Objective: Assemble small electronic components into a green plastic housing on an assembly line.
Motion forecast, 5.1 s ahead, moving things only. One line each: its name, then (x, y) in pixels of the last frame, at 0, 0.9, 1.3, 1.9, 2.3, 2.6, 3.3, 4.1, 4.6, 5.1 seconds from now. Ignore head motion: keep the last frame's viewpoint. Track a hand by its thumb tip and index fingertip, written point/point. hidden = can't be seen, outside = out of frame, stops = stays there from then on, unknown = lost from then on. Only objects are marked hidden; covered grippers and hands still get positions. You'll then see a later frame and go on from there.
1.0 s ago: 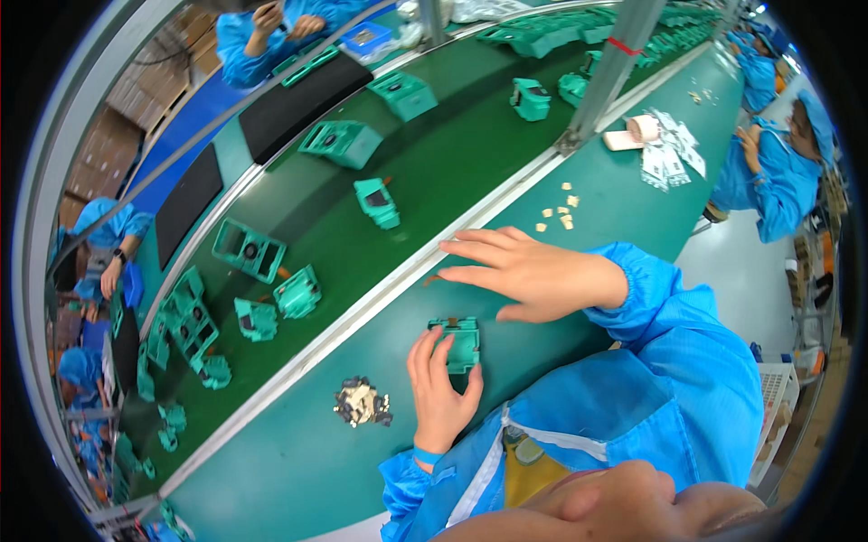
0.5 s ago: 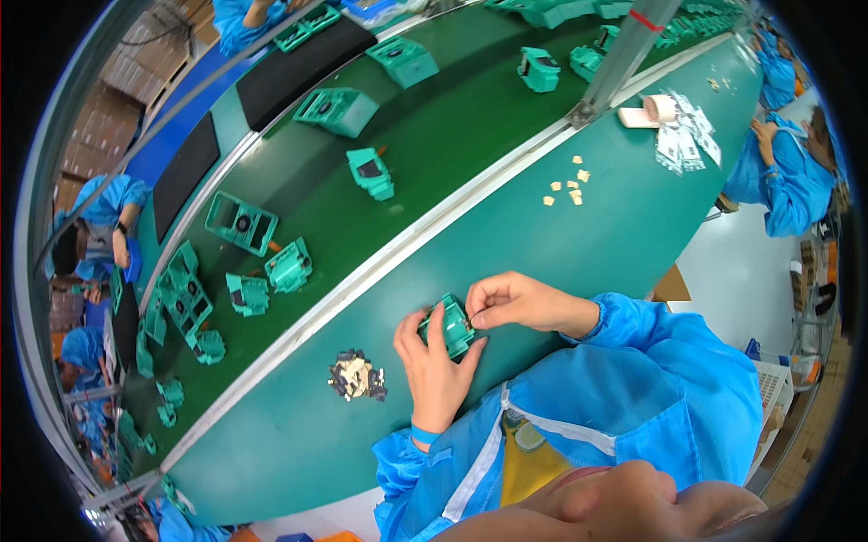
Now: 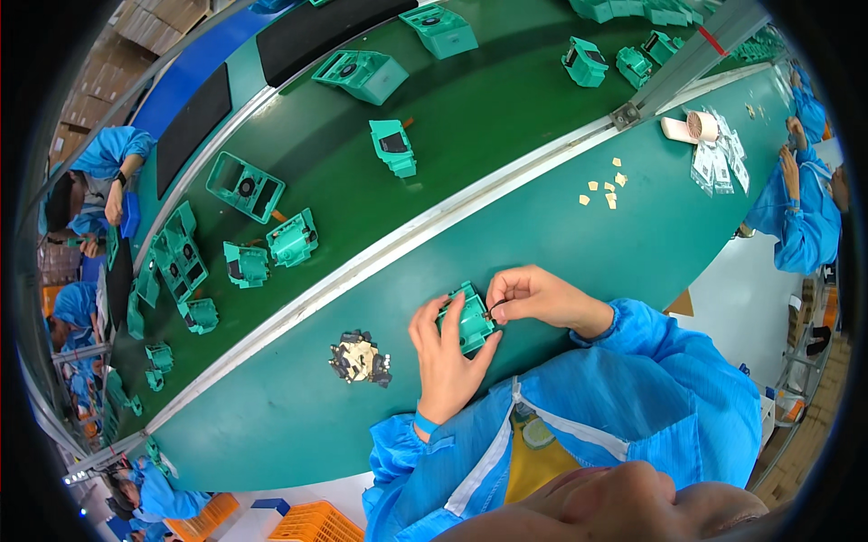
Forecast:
green plastic housing: (468, 317) (467, 314) (469, 312) (469, 304) (475, 302) (480, 296) (488, 298) stops
small black flex component: (494, 314) (488, 313) (491, 308) (494, 322) (484, 320) (495, 322) (532, 286) (528, 292) stops
left hand: (492, 337)/(462, 296) (489, 327)/(458, 292) (486, 329)/(462, 298) (477, 330)/(472, 329) (479, 329)/(476, 328) (489, 329)/(483, 327) (501, 316)/(487, 287) (506, 314)/(488, 276) stops
right hand: (496, 314)/(493, 310) (490, 316)/(489, 313) (493, 314)/(492, 313) (498, 340)/(499, 322) (498, 335)/(498, 305) (505, 327)/(504, 315) (532, 287)/(535, 286) (524, 299)/(529, 295) stops

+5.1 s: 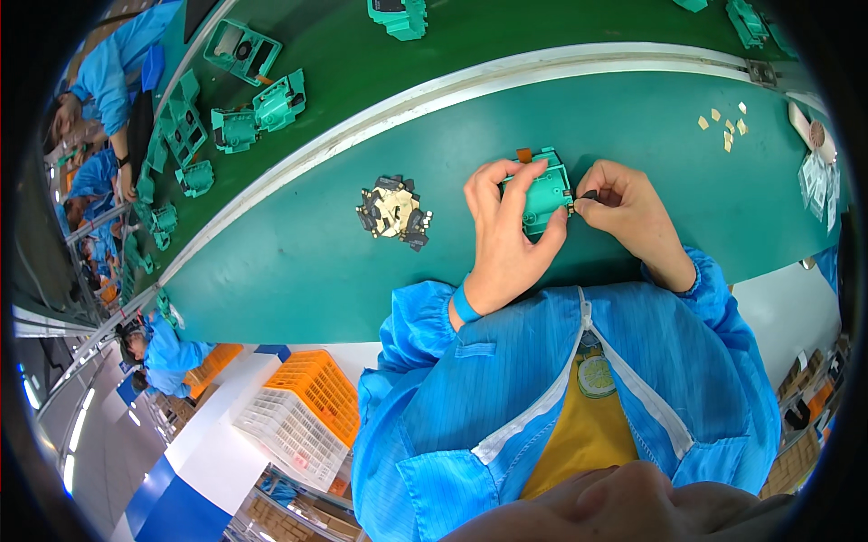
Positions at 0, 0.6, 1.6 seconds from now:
right hand: (576, 206)/(584, 203) (578, 202)/(587, 201) (590, 189)/(602, 191)

